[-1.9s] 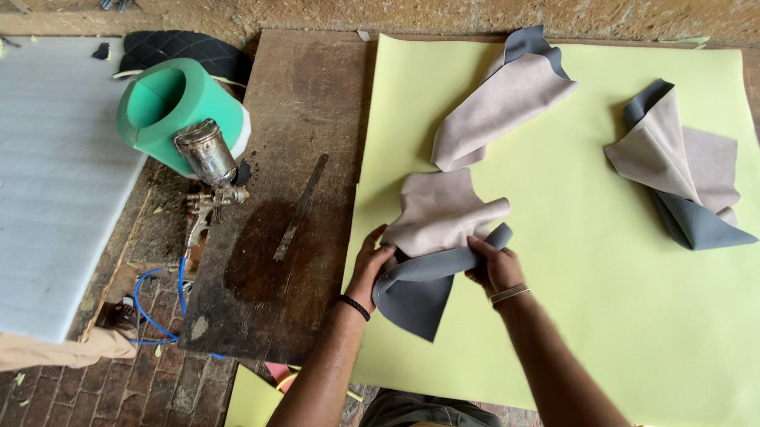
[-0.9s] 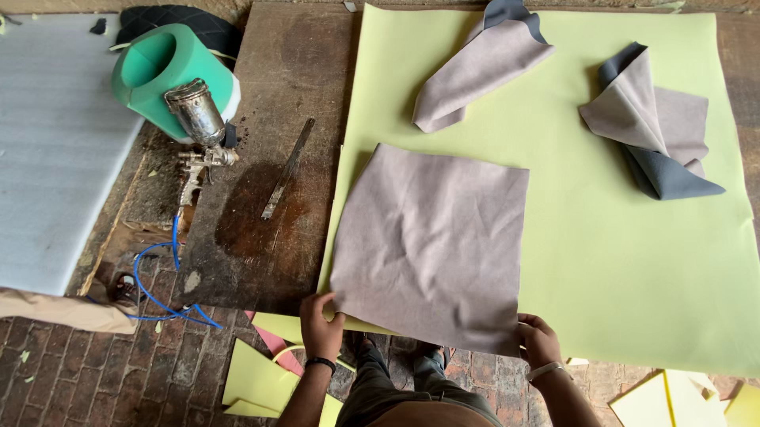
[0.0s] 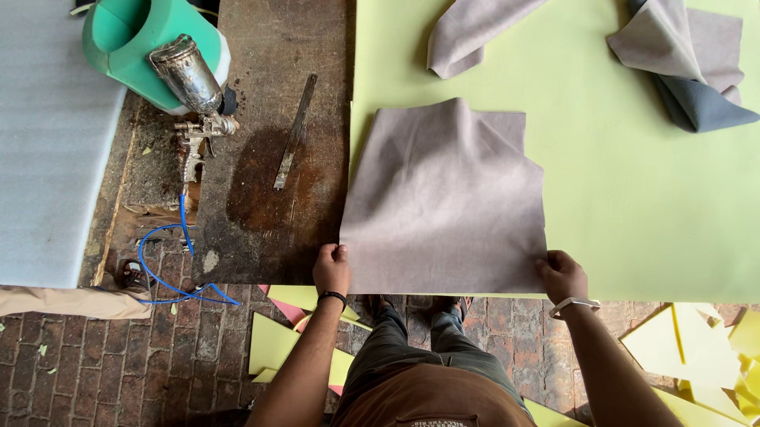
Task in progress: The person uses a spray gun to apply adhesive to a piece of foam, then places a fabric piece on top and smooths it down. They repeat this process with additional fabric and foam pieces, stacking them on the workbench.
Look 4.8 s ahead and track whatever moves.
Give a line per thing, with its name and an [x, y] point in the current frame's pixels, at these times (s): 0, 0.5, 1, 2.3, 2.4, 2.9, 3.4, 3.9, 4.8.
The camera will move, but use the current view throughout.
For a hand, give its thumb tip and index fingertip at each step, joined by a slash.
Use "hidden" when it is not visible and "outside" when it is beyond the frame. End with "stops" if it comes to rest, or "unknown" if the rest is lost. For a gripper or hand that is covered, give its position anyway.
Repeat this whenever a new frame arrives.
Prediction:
square mauve fabric piece with grey backing: [444, 202] [443, 206] [445, 203] [428, 202] [435, 200] [439, 198] [434, 190] [445, 205] [432, 199]
left hand: [345, 246]/[337, 246] [351, 251]/[341, 251] [352, 253]/[341, 251] [384, 250]/[361, 216] [386, 247]/[362, 212] [386, 242]/[362, 207] [392, 218]/[375, 182] [390, 133]/[373, 103] [382, 138]/[369, 102]
right hand: [538, 261]/[542, 257] [537, 274]/[542, 274] [542, 271]/[545, 271] [440, 200]/[444, 184] [411, 173]/[414, 155] [364, 118]/[360, 110] [355, 112]/[357, 94] [514, 121]/[524, 114] [392, 194]/[396, 160]

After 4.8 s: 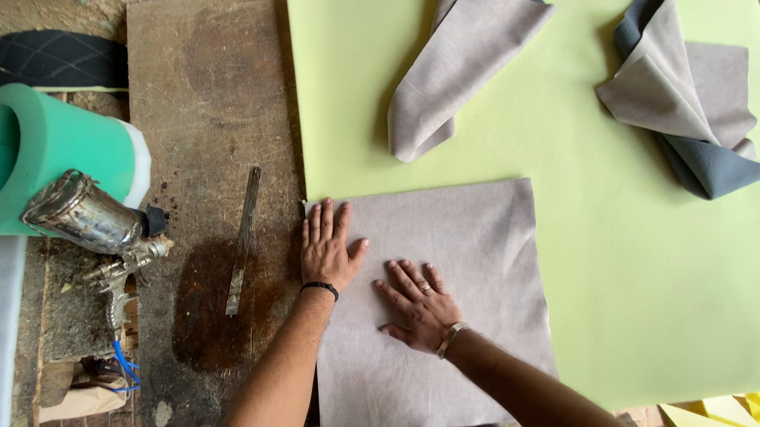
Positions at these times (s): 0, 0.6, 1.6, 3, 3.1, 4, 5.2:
long flat metal blade: [243, 241] [243, 241] [251, 246] [367, 203] [365, 204] [365, 203] [416, 192]
left hand: [365, 239]/[343, 200] [373, 245]/[352, 212] [261, 313]/[238, 298] [340, 243]/[301, 219] [339, 244]/[301, 220] [336, 246]/[296, 222] [333, 241]/[293, 219]
right hand: [389, 321]/[386, 272] [484, 335]/[527, 299] [463, 345]/[473, 321] [422, 193]/[415, 189] [418, 194]/[411, 190] [417, 191]/[410, 188] [501, 178]/[472, 177]

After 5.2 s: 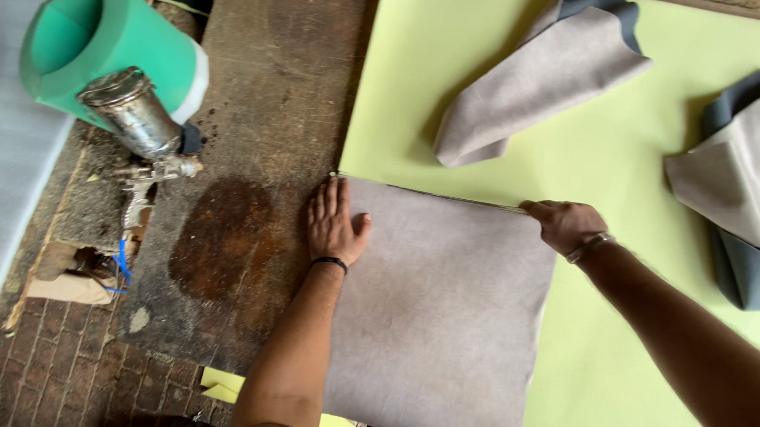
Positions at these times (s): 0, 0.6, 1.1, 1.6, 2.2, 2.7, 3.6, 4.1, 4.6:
square mauve fabric piece with grey backing: [437, 308] [437, 308] [437, 308] [437, 308] [437, 308] [437, 308] [437, 308] [437, 308] [400, 332]
long flat metal blade: [465, 200] [623, 235] [598, 297] [541, 301] [534, 301] [521, 306] [512, 372] outside [592, 337]
left hand: [368, 213]/[339, 177] [359, 208]/[334, 171] [535, 291]/[540, 250] [539, 284]/[544, 244] [534, 284]/[544, 243] [529, 292]/[537, 253] [476, 382]/[492, 339] [442, 343]/[454, 308] [317, 284]/[295, 257]
right hand: [559, 222]/[529, 209] [710, 262]/[687, 246] [587, 374]/[594, 361] [525, 376]/[542, 355] [518, 372]/[532, 351] [504, 382]/[514, 360] outside outside [562, 412]/[578, 404]

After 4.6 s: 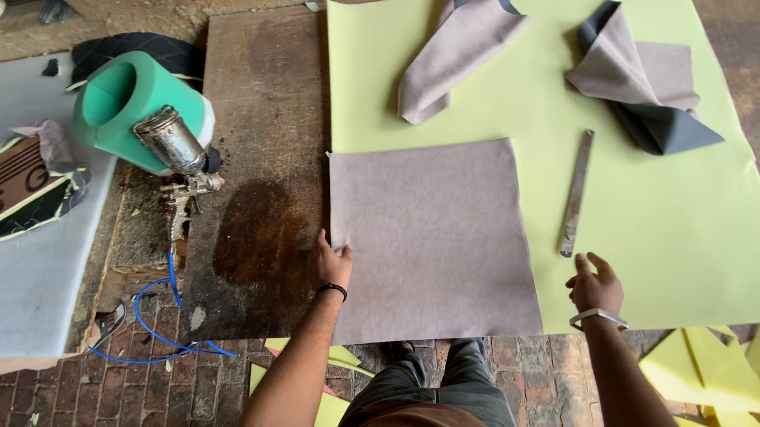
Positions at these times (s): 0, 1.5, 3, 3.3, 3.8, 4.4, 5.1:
square mauve fabric piece with grey backing: [430, 243] [495, 229] [449, 367] stops
metal spray gun: [183, 168] [183, 168] [195, 168] [200, 169] [253, 179] [414, 173] [447, 174]
blue air hose: [145, 318] [145, 318] [145, 318] [124, 312] [118, 354] [192, 415] outside
left hand: [346, 246]/[321, 231] [475, 271]/[469, 262] [209, 207]/[204, 215] [213, 211]/[210, 218] [260, 235]/[256, 249] [450, 312]/[424, 289] [455, 398]/[445, 400]
right hand: [576, 259]/[585, 254] [518, 232]/[535, 214] [388, 291]/[391, 224] [392, 289]/[393, 221] [381, 280]/[389, 226] [411, 236]/[411, 206] [447, 217]/[448, 215]

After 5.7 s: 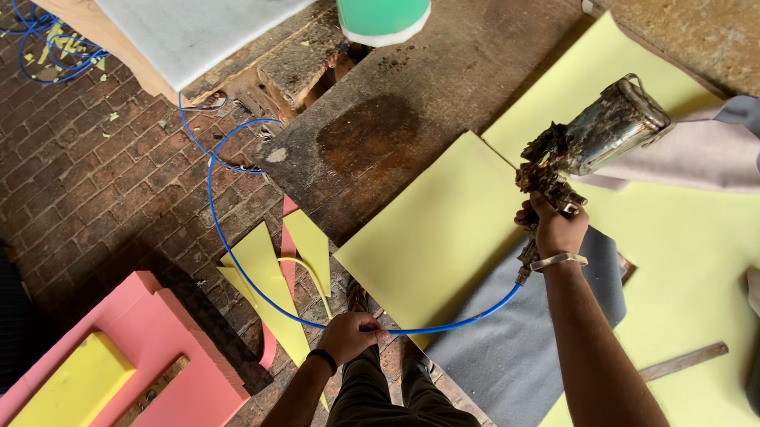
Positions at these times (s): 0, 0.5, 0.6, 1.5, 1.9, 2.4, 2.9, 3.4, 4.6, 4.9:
metal spray gun: [570, 154] [464, 198] [443, 208] [571, 230] [492, 239] [485, 250] [565, 214] [520, 184] [405, 57] [393, 61]
blue air hose: [243, 275] [255, 291] [254, 297] [272, 283] [256, 272] [254, 269] [249, 265] [222, 224] [301, 159] [267, 159]
left hand: [385, 338]/[378, 336] [371, 368]/[364, 357] [370, 374]/[364, 362] [418, 386]/[411, 371] [396, 383]/[394, 366] [392, 389]/[390, 372] [390, 353]/[384, 342] [346, 266]/[345, 256] [289, 118]/[291, 112] [336, 106]/[340, 101]
right hand: [535, 194]/[536, 193] [451, 242]/[451, 241] [437, 252]/[439, 251] [551, 279]/[549, 273] [495, 293]/[491, 264] [483, 304]/[482, 294] [533, 256]/[537, 244] [488, 215]/[497, 204] [368, 70]/[407, 77] [445, 150]/[459, 152]

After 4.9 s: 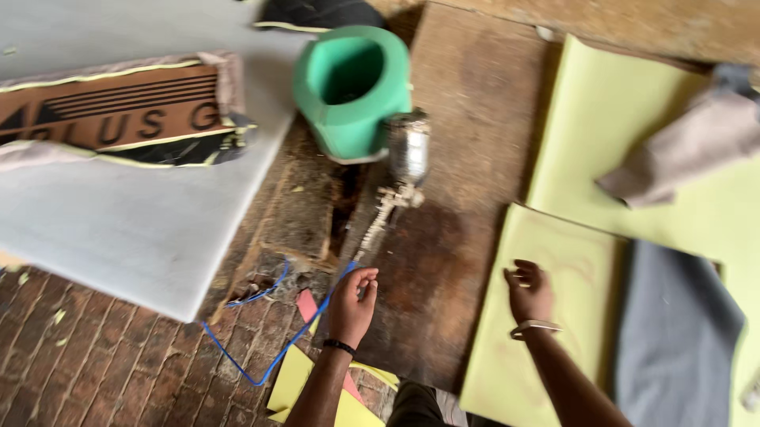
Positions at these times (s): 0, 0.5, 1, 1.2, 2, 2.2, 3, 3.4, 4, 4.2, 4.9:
square mauve fabric piece with grey backing: [677, 338] [677, 338] [706, 397] [757, 426] outside outside [641, 398] [626, 371] [628, 358] [618, 351] [618, 351]
left hand: [374, 282]/[374, 272] [525, 334]/[525, 325] outside outside outside/[522, 426] [500, 419]/[488, 413] [532, 396]/[537, 385] [549, 357]/[524, 320] [582, 294]/[578, 260] [562, 270]/[561, 234] [558, 258]/[556, 224]
right hand: [505, 269]/[516, 261] [699, 369]/[730, 366] [709, 378]/[731, 367] [694, 380]/[688, 377] [702, 323]/[694, 325] [673, 312]/[661, 316] [614, 313]/[604, 316] [607, 318]/[595, 323] [555, 280]/[549, 270] [543, 308]/[559, 275] [627, 340]/[672, 322]

